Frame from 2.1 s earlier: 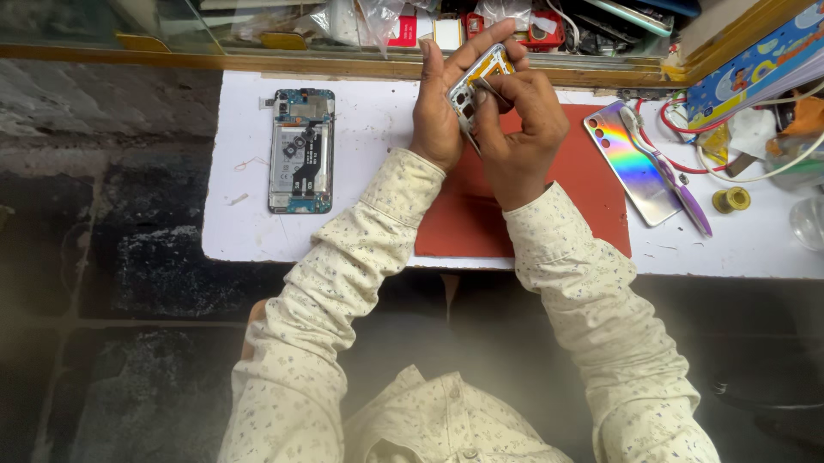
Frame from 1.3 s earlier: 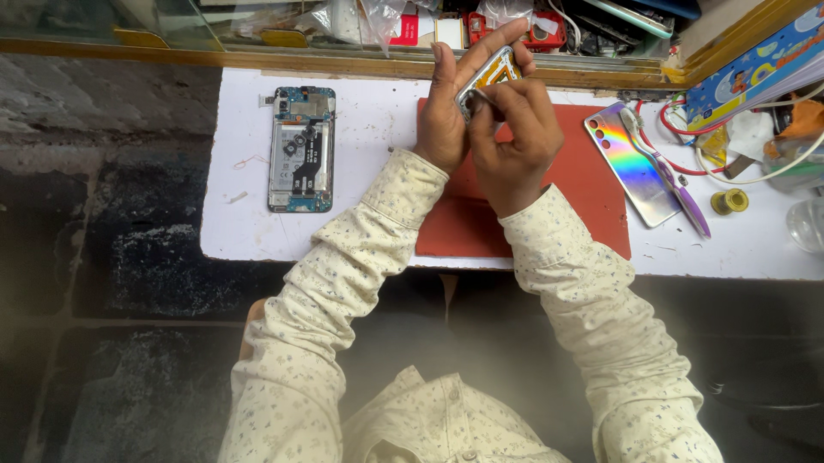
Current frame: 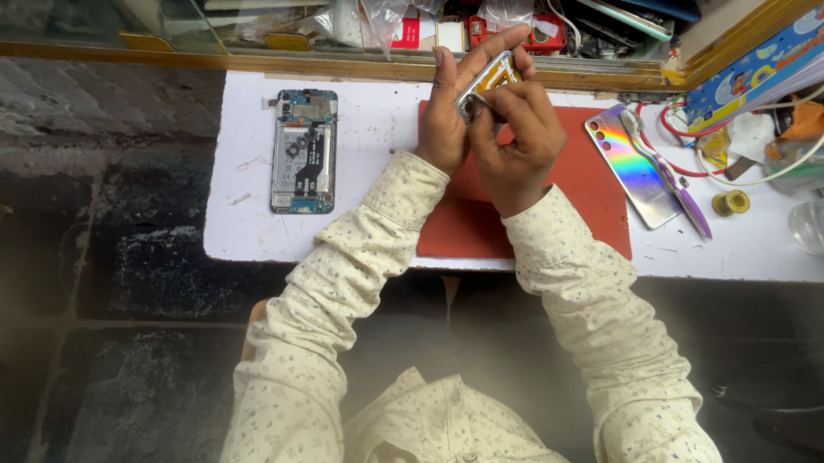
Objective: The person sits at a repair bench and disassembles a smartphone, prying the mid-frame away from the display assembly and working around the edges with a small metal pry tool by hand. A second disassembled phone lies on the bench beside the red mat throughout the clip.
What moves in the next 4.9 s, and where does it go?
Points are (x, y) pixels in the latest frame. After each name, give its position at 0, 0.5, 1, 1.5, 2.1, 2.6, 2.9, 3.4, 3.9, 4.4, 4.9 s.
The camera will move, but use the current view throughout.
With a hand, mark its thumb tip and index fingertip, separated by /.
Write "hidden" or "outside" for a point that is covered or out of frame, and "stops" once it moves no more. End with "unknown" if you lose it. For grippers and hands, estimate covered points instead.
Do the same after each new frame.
small thin metal pry tool: (478, 96) (484, 92) (478, 98) (465, 113) (468, 109) (465, 105) (469, 102) (469, 104) (467, 107) (466, 102) (467, 100)
right hand: (483, 103)/(485, 96) (487, 98)/(488, 87) (481, 104)/(485, 90) (469, 117)/(469, 107) (474, 110)/(476, 105) (470, 106)/(474, 100) stops

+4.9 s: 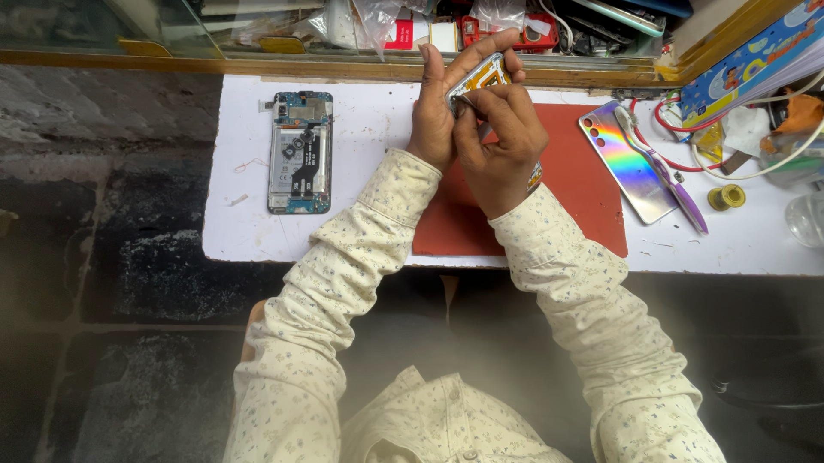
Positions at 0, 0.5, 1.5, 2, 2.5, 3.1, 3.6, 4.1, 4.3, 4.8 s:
silver phone mid-frame with orange antenna coil: (488, 93) (493, 115) (502, 103) (504, 104) (503, 104) (511, 104) (507, 103) (509, 103) (510, 103) (516, 100)
small thin metal pry tool: (462, 99) (517, 93) (525, 88) (527, 90) (528, 88) (530, 92) (521, 92) (524, 91) (524, 90) (534, 86)
left hand: (415, 50)/(513, 34) (406, 40)/(497, 29) (456, 57)/(465, 39) (459, 55)/(465, 40) (457, 50)/(468, 36) (464, 63)/(460, 57) (459, 61)/(451, 71) (464, 58)/(453, 62) (461, 60)/(452, 61) (448, 73)/(449, 72)
right hand: (466, 107)/(469, 96) (528, 82)/(532, 80) (523, 94)/(530, 90) (525, 93)/(530, 92) (524, 91)/(530, 91) (531, 96)/(535, 96) (521, 95)/(525, 95) (525, 98)/(528, 94) (526, 97)/(529, 93) (535, 91)/(540, 91)

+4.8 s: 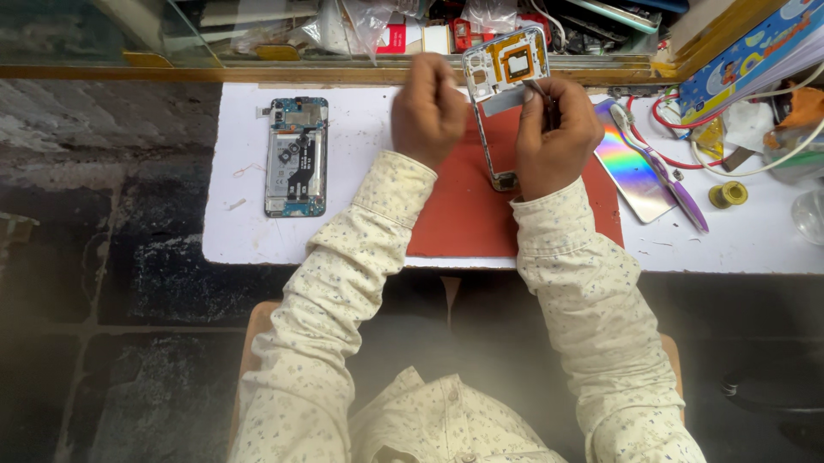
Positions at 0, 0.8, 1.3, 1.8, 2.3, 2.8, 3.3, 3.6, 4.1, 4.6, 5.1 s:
silver phone mid-frame with orange antenna coil: (514, 100) (496, 112) (495, 114) (491, 115) (493, 101) (498, 106) (514, 97) (536, 90) (501, 148) (505, 127) (506, 120)
small thin metal pry tool: (532, 86) (525, 89) (521, 92) (515, 95) (543, 88) (545, 84) (577, 80) (602, 86) (601, 138) (525, 124) (500, 113)
left hand: (445, 75)/(446, 74) (450, 57)/(465, 33) (449, 64)/(459, 49) (452, 60)/(453, 56) (482, 80)/(478, 23) (482, 88)/(492, 48) (464, 70)/(499, 63) (482, 111)/(498, 77) (448, 123)/(456, 123) (460, 48)/(513, 41) (447, 65)/(522, 53)
right hand: (532, 91)/(537, 90) (522, 95)/(523, 96) (518, 98)/(519, 99) (514, 101)/(516, 100) (535, 92)/(534, 91) (541, 91)/(546, 90) (571, 80)/(568, 72) (592, 79)/(592, 63) (599, 142)/(607, 138) (525, 131)/(528, 129) (504, 123)/(505, 110)

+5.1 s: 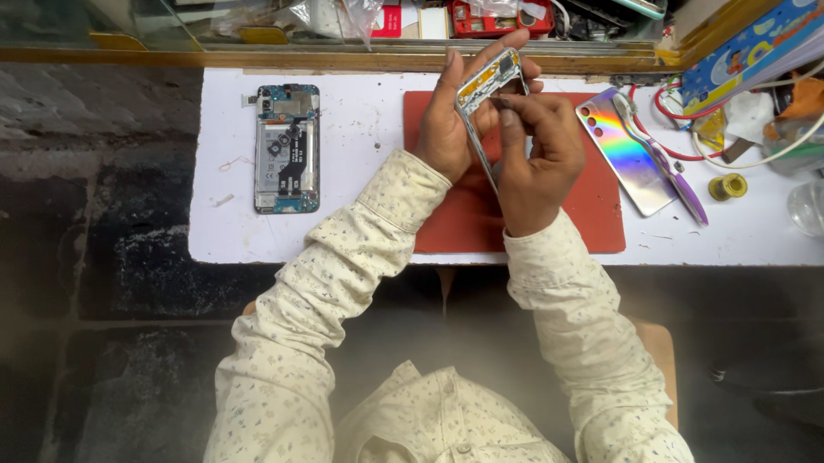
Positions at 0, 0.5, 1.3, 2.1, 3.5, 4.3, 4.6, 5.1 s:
small thin metal pry tool: (500, 102) (484, 118) (479, 127) (479, 122) (477, 119) (475, 119) (469, 134) (469, 126)
left hand: (445, 51)/(522, 39) (457, 59)/(527, 42) (460, 78)/(520, 52) (465, 81)/(517, 64) (465, 78)/(516, 64) (459, 85)/(513, 65) stops
right hand: (503, 113)/(504, 98) (488, 124)/(491, 113) (483, 133)/(489, 123) (484, 132)/(488, 121) (483, 127)/(487, 114) (482, 128)/(486, 113) (478, 137)/(481, 127) (478, 132)/(481, 118)

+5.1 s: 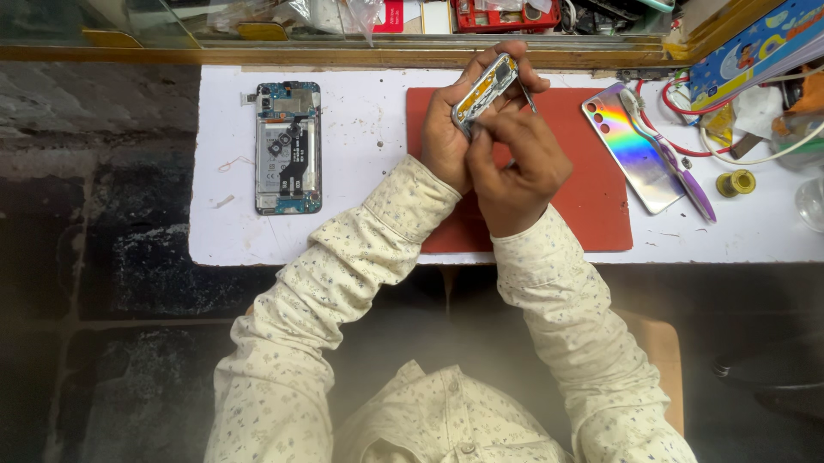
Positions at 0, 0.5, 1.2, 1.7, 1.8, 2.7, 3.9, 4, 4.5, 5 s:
small thin metal pry tool: (474, 123) (473, 127) (485, 109) (483, 111) (482, 111) (483, 111) (486, 108) (480, 117) (472, 129) (480, 118)
right hand: (483, 129)/(486, 115) (481, 132)/(486, 120) (490, 117)/(494, 109) (486, 117)/(492, 108) (487, 117)/(490, 110) (488, 119)/(493, 111) (493, 116)/(497, 108) (484, 125)/(490, 113) (480, 134)/(482, 124) (486, 127)/(489, 113)

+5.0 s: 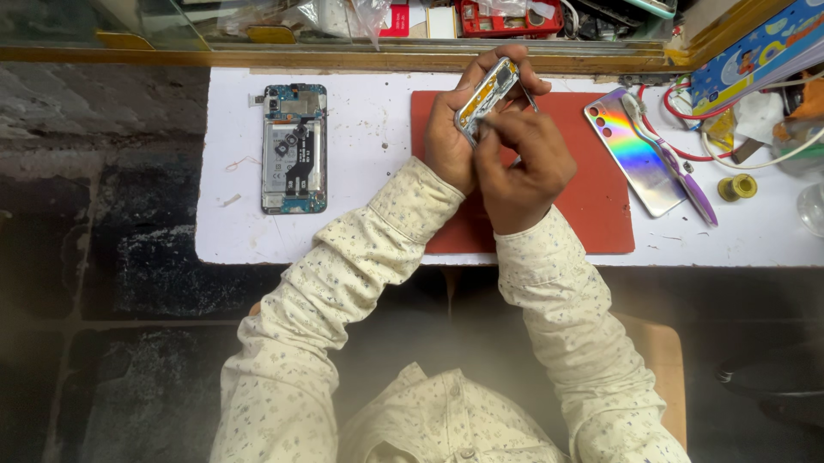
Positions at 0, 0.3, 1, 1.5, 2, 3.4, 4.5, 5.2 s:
right hand: (488, 130)/(491, 116) (487, 132)/(488, 118) (488, 134)/(490, 121) (495, 127)/(499, 114) (492, 117)/(496, 110) (490, 125)/(494, 114) (496, 116)/(500, 109) (498, 116)/(501, 107)

